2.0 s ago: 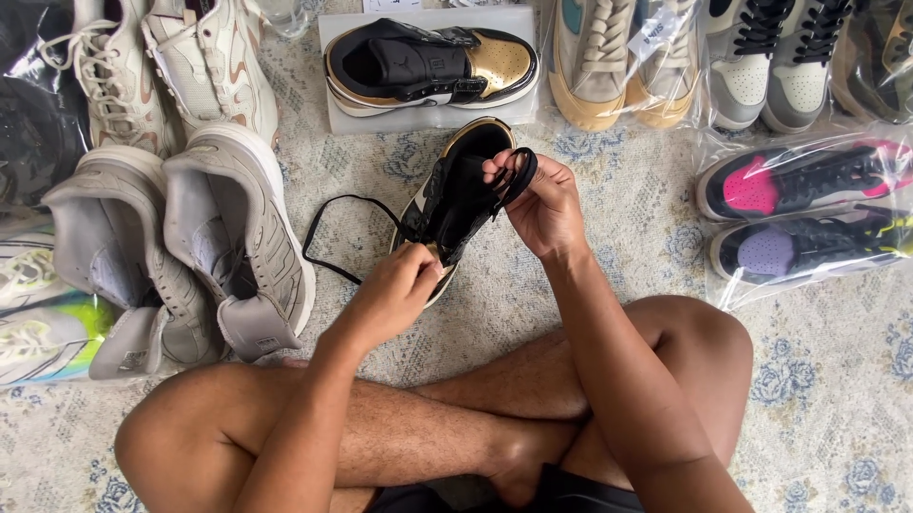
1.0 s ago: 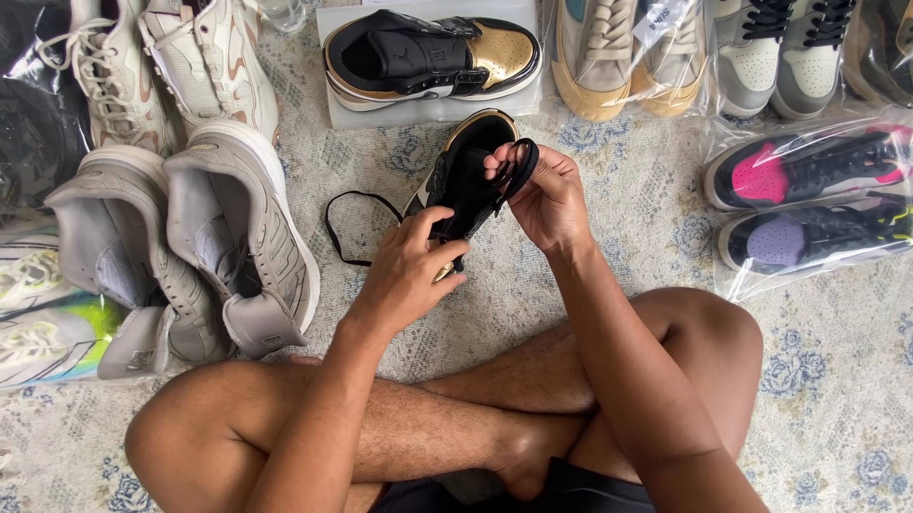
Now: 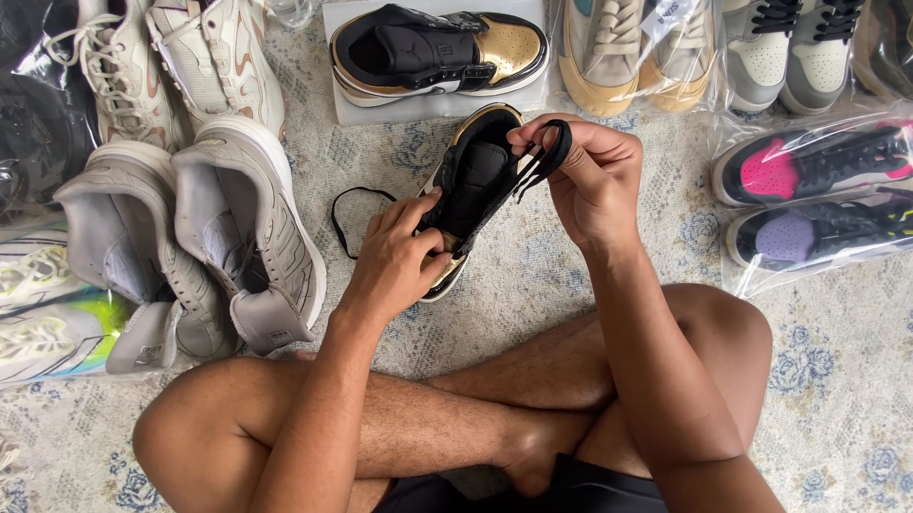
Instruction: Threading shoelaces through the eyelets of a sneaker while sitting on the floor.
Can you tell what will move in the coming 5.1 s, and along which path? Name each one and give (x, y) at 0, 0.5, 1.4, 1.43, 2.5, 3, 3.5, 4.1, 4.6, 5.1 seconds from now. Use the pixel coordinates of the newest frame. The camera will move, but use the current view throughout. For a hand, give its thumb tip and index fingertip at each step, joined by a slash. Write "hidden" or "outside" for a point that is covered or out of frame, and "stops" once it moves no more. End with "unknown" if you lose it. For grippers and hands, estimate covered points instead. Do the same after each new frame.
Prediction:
black shoelace: (548, 154) (521, 193) (528, 177) (528, 176) (607, 137) (576, 155) (482, 228) (464, 218) (456, 222) (484, 217)
left hand: (444, 255)/(434, 252) (447, 266)/(432, 258) (455, 247)/(430, 194) (454, 247)/(428, 194) (463, 255)/(418, 194) (465, 261)/(416, 199) (429, 261)/(414, 230) (429, 246)/(420, 204) (450, 244)/(451, 208) (426, 254)/(429, 265)
right hand: (550, 135)/(543, 139) (504, 182)/(506, 183) (513, 163)/(512, 167) (511, 164)/(510, 167) (623, 95)/(614, 98) (557, 126)/(552, 127) (473, 207)/(464, 211) (469, 217)/(443, 205) (457, 224)/(440, 211) (516, 167)/(532, 179)

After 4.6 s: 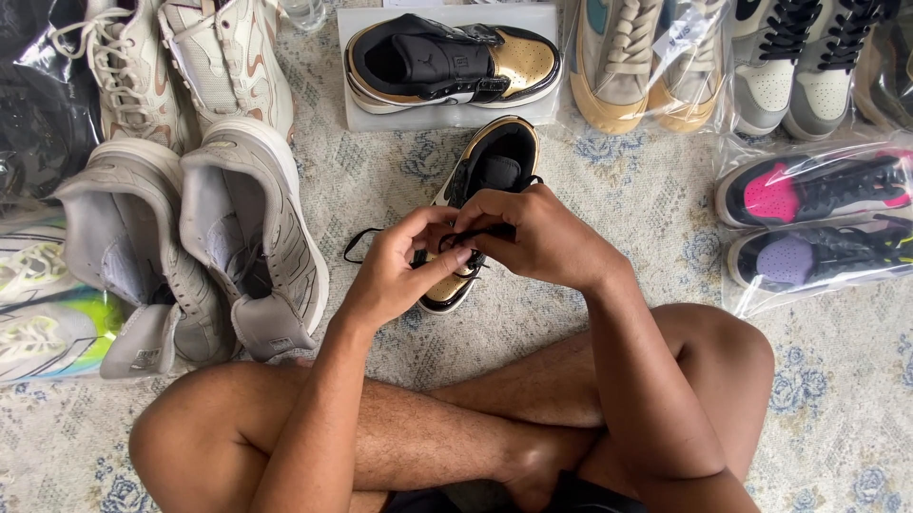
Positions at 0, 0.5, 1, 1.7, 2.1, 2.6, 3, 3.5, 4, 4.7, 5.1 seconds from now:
black and gold sneaker: (478, 209) (478, 209) (473, 215) (473, 219) (472, 218) (471, 217) (463, 226) stops
black shoelace: (471, 237) (499, 232) (503, 258) (526, 257) (530, 257) (523, 210) (459, 263) (458, 252) (467, 238) (466, 227) (463, 225)
left hand: (463, 258)/(465, 222) (441, 268)/(443, 279) (449, 217)/(426, 206) (464, 261)/(430, 233) (467, 292)/(428, 255) (491, 325)/(471, 312) (459, 294)/(391, 168) (442, 254)/(464, 240) (410, 233)/(416, 229) (398, 225)/(401, 218) (399, 222)/(397, 211)
right hand: (473, 239)/(457, 225) (532, 184)/(547, 196) (493, 217)/(506, 198) (511, 210)/(542, 248) (527, 299)/(563, 296) (526, 220)/(534, 252) (444, 267)/(469, 289) (482, 251)/(469, 250) (535, 235)/(524, 232) stops

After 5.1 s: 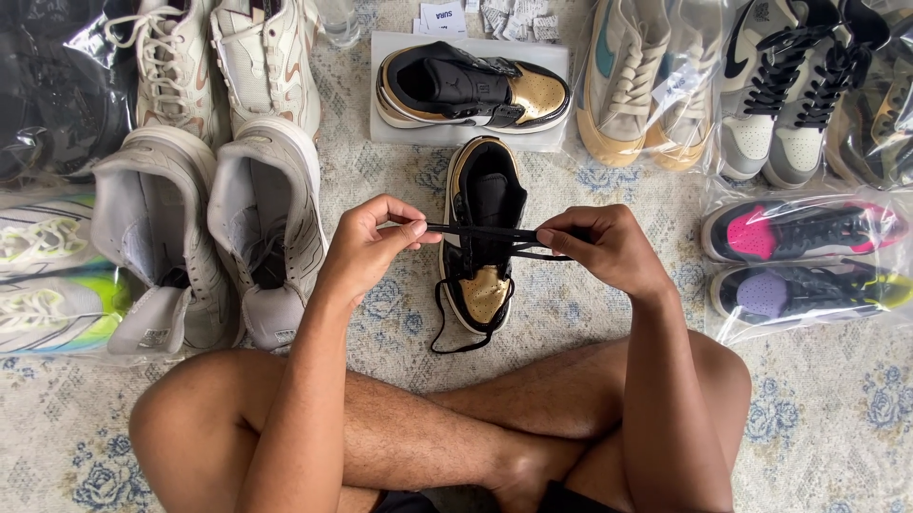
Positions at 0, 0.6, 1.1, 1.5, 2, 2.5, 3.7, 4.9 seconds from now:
black shoelace: (482, 232) (484, 233) (462, 245) (466, 235) (462, 238) (466, 243) (462, 251) (452, 340)
left hand: (422, 226)/(420, 216) (437, 233)/(434, 222) (456, 243)/(450, 225) (450, 237)/(453, 222) (449, 236)/(455, 224) (456, 241)/(463, 229) (437, 250)/(447, 246) (496, 236)/(444, 198)
right hand: (548, 240)/(540, 236) (538, 244)/(533, 246) (463, 260)/(457, 238) (475, 246)/(471, 242) (472, 248)/(464, 244) (472, 254)/(465, 252) (490, 256)/(478, 254) (509, 218)/(508, 216)

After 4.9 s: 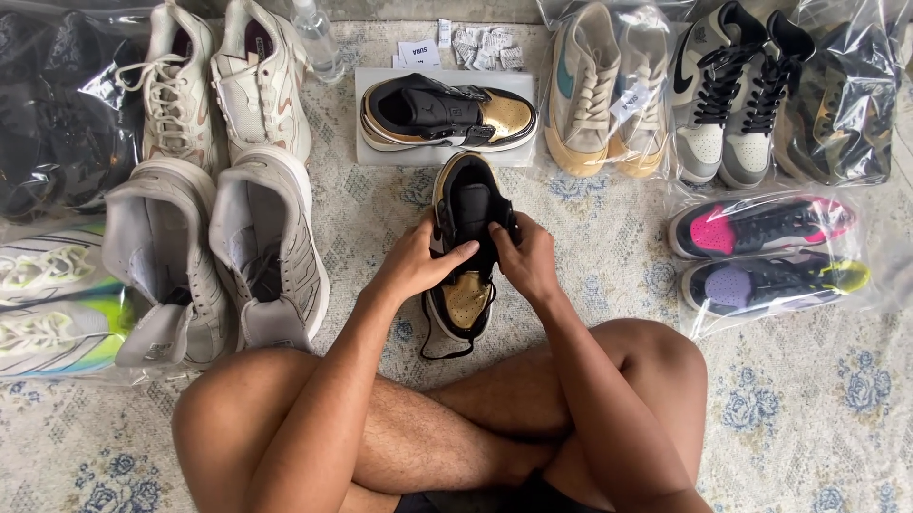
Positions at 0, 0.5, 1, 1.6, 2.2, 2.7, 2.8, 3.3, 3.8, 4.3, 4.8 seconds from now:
black shoelace: (449, 342) (501, 294) (510, 287) (490, 320) (502, 294) (478, 238) (459, 233) (399, 266) (419, 259) (471, 283) (499, 296)
left hand: (483, 243)/(436, 215) (460, 259)/(413, 184) (479, 227)/(421, 154) (448, 220)/(439, 192) (444, 238)/(427, 212) (440, 307)/(423, 319) (444, 308)/(438, 326) (471, 291)/(471, 293) (504, 348)/(492, 343) (427, 283)/(395, 261) (454, 277)/(452, 267)
right hand: (494, 228)/(494, 227) (488, 233)/(497, 208) (484, 243)/(489, 207) (465, 263)/(466, 231) (501, 308)/(510, 322) (493, 223)/(505, 261) (449, 226)/(463, 258) (477, 252)/(486, 249) (486, 309)/(499, 307) (513, 285)/(518, 298) (519, 240)/(520, 264)

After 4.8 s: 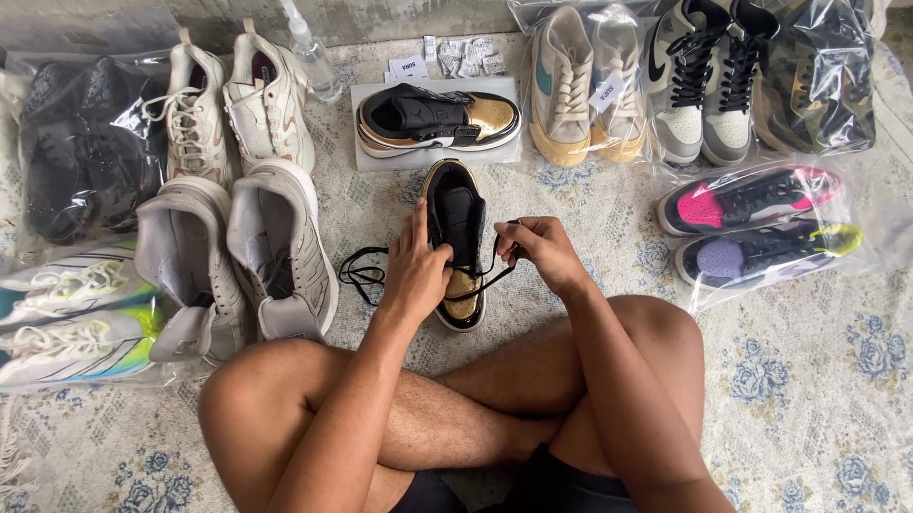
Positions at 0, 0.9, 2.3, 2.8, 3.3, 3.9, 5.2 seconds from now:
black shoelace: (485, 278) (480, 299) (430, 252) (418, 234) (485, 242) (513, 235) (467, 274)
left hand: (447, 269)/(444, 260) (442, 261)/(430, 265) (405, 211)/(418, 237) (355, 183)/(370, 202) (451, 266)/(446, 257) (441, 296)/(447, 297) (433, 282)/(432, 299)
right hand: (500, 225)/(503, 248) (462, 242)/(476, 239) (445, 273)/(443, 252) (452, 261)/(452, 256) (523, 196)/(511, 197) (591, 170)/(574, 167) (504, 258)/(492, 278)

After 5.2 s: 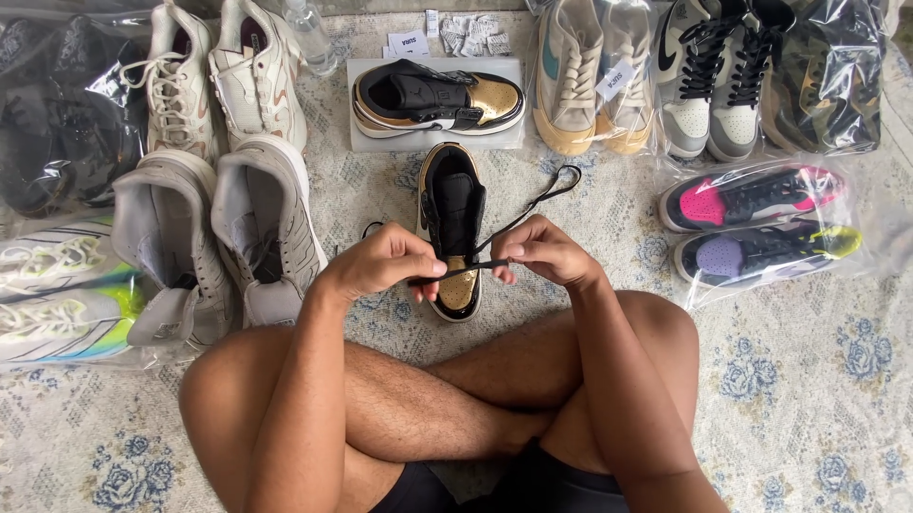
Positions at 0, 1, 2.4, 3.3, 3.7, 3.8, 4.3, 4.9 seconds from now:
black shoelace: (474, 265) (478, 292) (508, 233) (505, 244) (490, 255) (489, 255) (483, 278) (486, 279)
left hand: (438, 272)/(435, 289) (433, 286)/(426, 281) (437, 269)/(430, 268) (438, 273)/(428, 278) (436, 275)/(424, 279) (435, 273)/(423, 279) (432, 273)/(426, 278) (432, 260)/(432, 261)
right hand: (512, 249)/(498, 269) (478, 268)/(486, 269) (554, 196)/(547, 214) (521, 256)/(536, 226) (483, 281)/(489, 259) (488, 274)/(497, 267) (479, 263)/(494, 272) (475, 246)/(499, 272)

